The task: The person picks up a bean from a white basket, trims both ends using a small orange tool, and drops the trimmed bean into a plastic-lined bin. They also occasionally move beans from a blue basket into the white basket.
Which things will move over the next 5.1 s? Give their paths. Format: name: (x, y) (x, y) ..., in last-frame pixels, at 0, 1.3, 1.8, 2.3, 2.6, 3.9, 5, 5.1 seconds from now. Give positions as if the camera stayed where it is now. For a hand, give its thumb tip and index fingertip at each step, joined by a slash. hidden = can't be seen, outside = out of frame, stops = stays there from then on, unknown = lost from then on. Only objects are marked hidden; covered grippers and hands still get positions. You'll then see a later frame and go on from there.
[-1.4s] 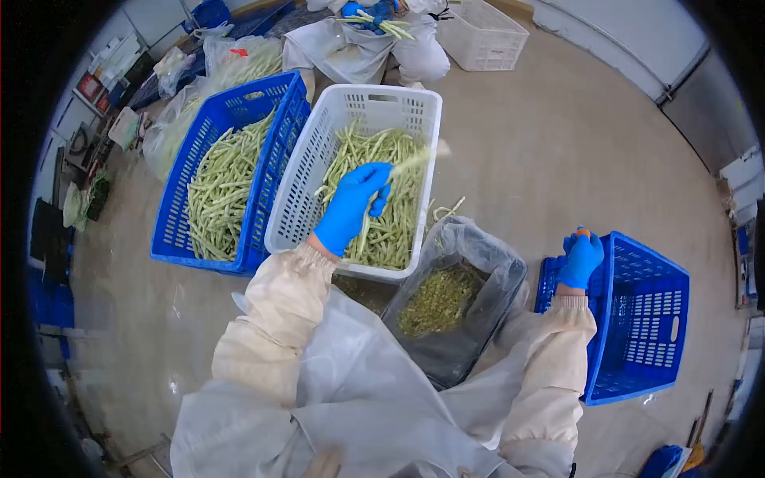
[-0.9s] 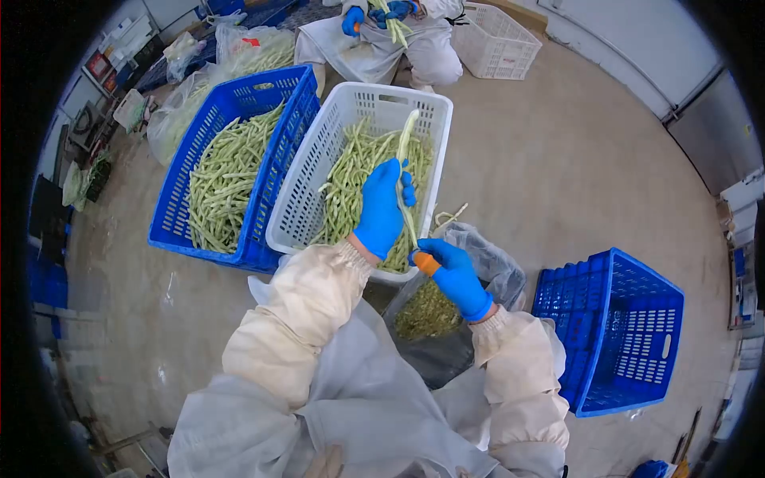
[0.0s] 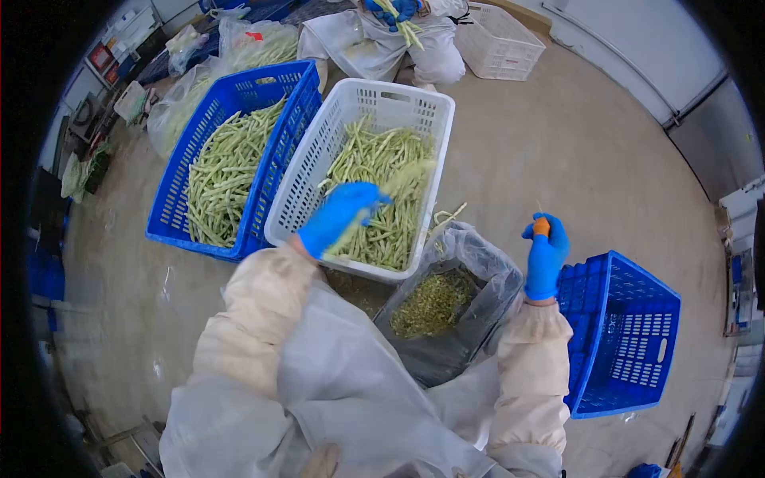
small orange trimming tool: (541, 226) (454, 271) (473, 224) (453, 227) (464, 226) (476, 224) (475, 233) (479, 234)
pale green bean: hidden (374, 196) (419, 190) (437, 212) (446, 211) (431, 203) (438, 198) (444, 206)
left hand: (374, 191)/(383, 202) (374, 207)/(367, 199) (412, 192)/(415, 186) (439, 218)/(438, 207) (441, 216)/(442, 202) (443, 210)/(450, 205) (431, 208)/(432, 197) (434, 210)/(438, 198)
right hand: (539, 222)/(533, 217) (459, 269)/(463, 264) (471, 218)/(477, 200) (450, 222)/(451, 211) (463, 217)/(465, 214) (472, 216)/(468, 214) (470, 223)/(466, 212) (473, 226)/(467, 216)

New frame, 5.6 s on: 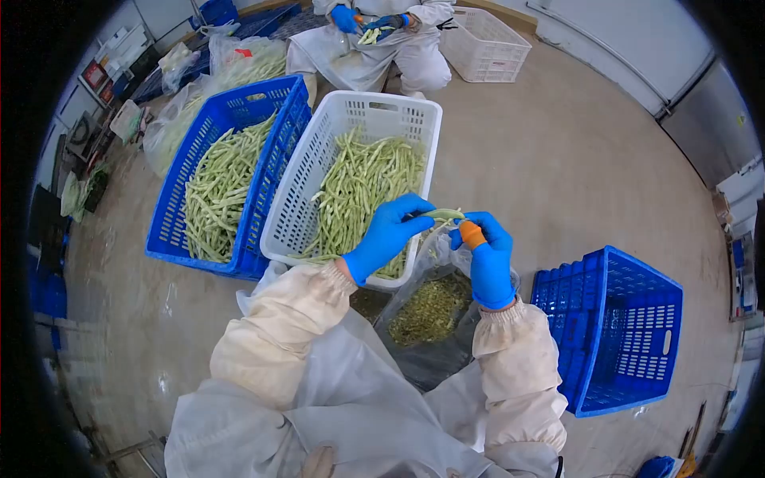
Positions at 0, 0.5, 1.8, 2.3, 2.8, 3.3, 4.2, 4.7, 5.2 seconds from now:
small orange trimming tool: (471, 234) (449, 257) (457, 286) (449, 272) (440, 250) (460, 237) (420, 258) (395, 286) (475, 262)
pale green bean: (430, 215) (400, 193) hidden hidden hidden hidden hidden hidden hidden
pale green bean: hidden hidden hidden hidden (424, 231) (418, 243) (387, 203) (421, 228) hidden
left hand: (430, 221)/(434, 215) (389, 168)/(410, 163) (333, 207)/(336, 202) (372, 238)/(372, 238) (412, 238)/(413, 227) (433, 216)/(435, 221) (371, 170)/(386, 163) (422, 234)/(432, 216) (246, 158)/(242, 147)
right hand: (464, 226)/(458, 222) (446, 251)/(444, 236) (460, 283)/(468, 281) (450, 272)/(457, 268) (435, 244)/(436, 233) (454, 232)/(450, 229) (417, 251)/(409, 249) (396, 283)/(400, 279) (472, 262)/(478, 258)

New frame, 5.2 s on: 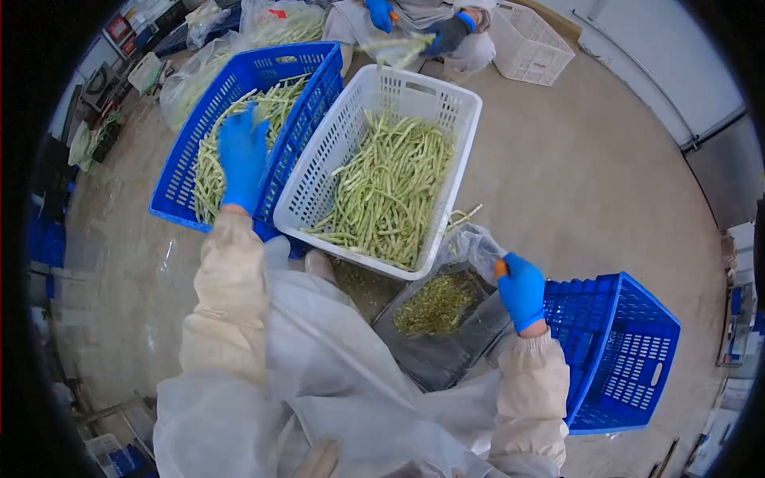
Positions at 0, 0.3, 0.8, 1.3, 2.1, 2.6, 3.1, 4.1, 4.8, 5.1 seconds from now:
small orange trimming tool: (501, 269) (479, 284) (475, 274) (473, 259) (487, 267) (463, 257) (513, 278) (472, 281) (484, 266) (478, 277)
pale green bean: hidden hidden hidden (454, 239) (420, 190) (454, 195) hidden hidden hidden hidden
pale green bean: hidden hidden hidden hidden hidden hidden hidden (390, 188) (469, 184) (508, 222)
left hand: (274, 123)/(271, 110) (360, 209)/(361, 208) (385, 218)/(389, 218) (429, 241)/(449, 231) (412, 152)/(431, 146) (456, 185)/(463, 180) (265, 126)/(259, 106) (386, 197)/(391, 185) (489, 220)/(489, 221) (492, 246)/(479, 247)
right hand: (498, 268)/(505, 266) (481, 282)/(486, 272) (474, 272)/(478, 262) (468, 253)/(464, 246) (487, 259)/(490, 241) (458, 253)/(454, 253) (516, 276)/(517, 273) (473, 279)/(476, 278) (485, 266)/(491, 265) (480, 274)/(484, 272)

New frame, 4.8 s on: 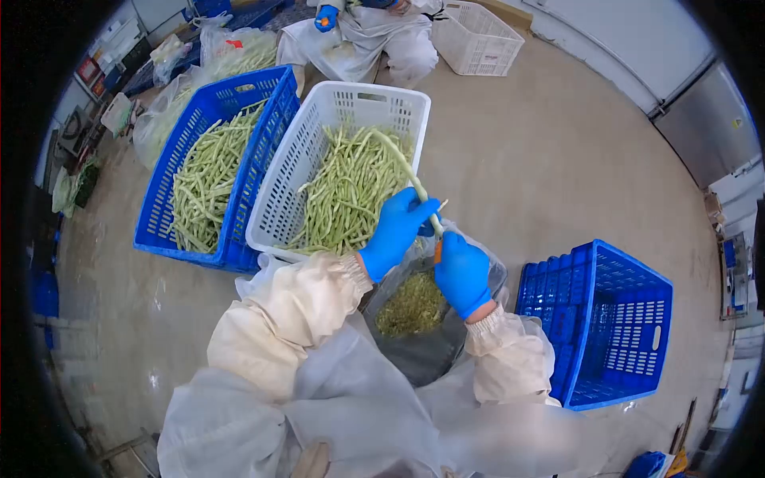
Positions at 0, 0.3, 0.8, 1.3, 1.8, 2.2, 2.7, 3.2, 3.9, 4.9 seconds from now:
small orange trimming tool: (439, 250) (435, 262) (486, 252) (484, 247) (455, 266) (434, 280) (434, 281) (434, 280) (449, 232) (438, 231)
pale green bean: (410, 173) (454, 203) (425, 243) (426, 234) (217, 111) hidden hidden hidden hidden hidden
left hand: (433, 204)/(435, 205) (442, 228)/(431, 232) (403, 251)/(418, 245) (405, 238)/(414, 237) (206, 135)/(201, 126) (364, 221)/(366, 219) (372, 206)/(373, 202) (372, 223)/(369, 221) (364, 168)/(361, 177) (362, 161)/(370, 155)
right hand: (440, 249)/(445, 248) (436, 258)/(441, 256) (485, 243)/(486, 224) (471, 244)/(470, 241) (459, 302)/(460, 303) (440, 275)/(443, 273) (436, 278)/(441, 268) (439, 278)/(442, 273) (447, 230)/(452, 220) (432, 225)/(434, 213)

